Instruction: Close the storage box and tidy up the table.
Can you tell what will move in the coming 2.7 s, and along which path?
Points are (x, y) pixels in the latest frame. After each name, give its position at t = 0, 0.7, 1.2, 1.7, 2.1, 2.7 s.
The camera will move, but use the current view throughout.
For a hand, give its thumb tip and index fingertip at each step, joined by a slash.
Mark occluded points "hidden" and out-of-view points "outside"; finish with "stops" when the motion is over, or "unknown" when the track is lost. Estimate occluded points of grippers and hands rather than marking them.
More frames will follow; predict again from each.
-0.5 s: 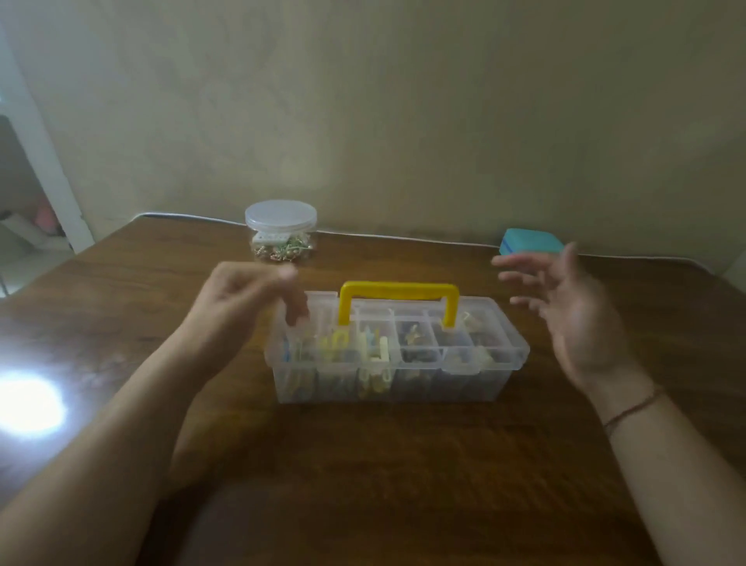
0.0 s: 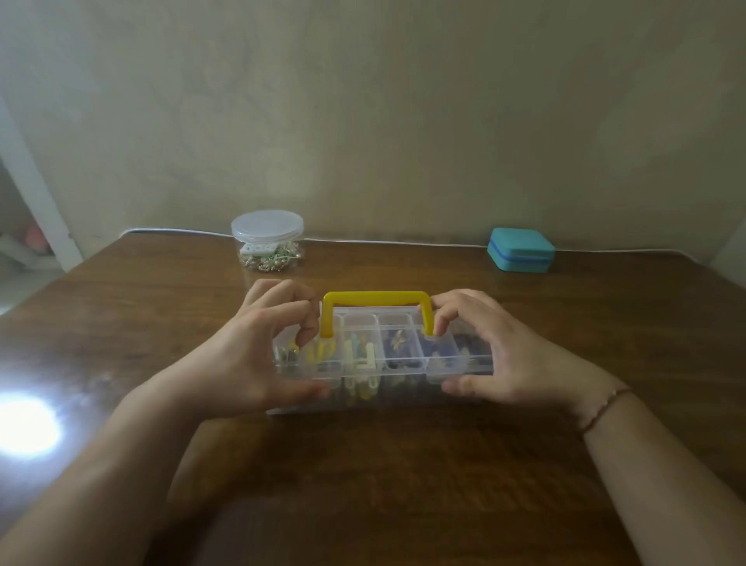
clear storage box with yellow handle: (379, 356) (386, 320) (398, 253) (397, 224) stops
round clear jar with white lid: (269, 242) (269, 242) (269, 242) (269, 242) (278, 217) (364, 186)
small turquoise case: (521, 250) (521, 250) (521, 250) (521, 250) (514, 240) (445, 182)
left hand: (331, 393)/(305, 348) (334, 352)/(323, 293) (357, 260)/(345, 242) (338, 240)/(330, 193) (297, 228)/(263, 202) (382, 210)/(334, 152)
right hand: (436, 389)/(430, 340) (445, 346)/(450, 285) (438, 263)/(448, 231) (433, 244)/(457, 199) (489, 255)/(523, 234) (422, 206)/(456, 180)

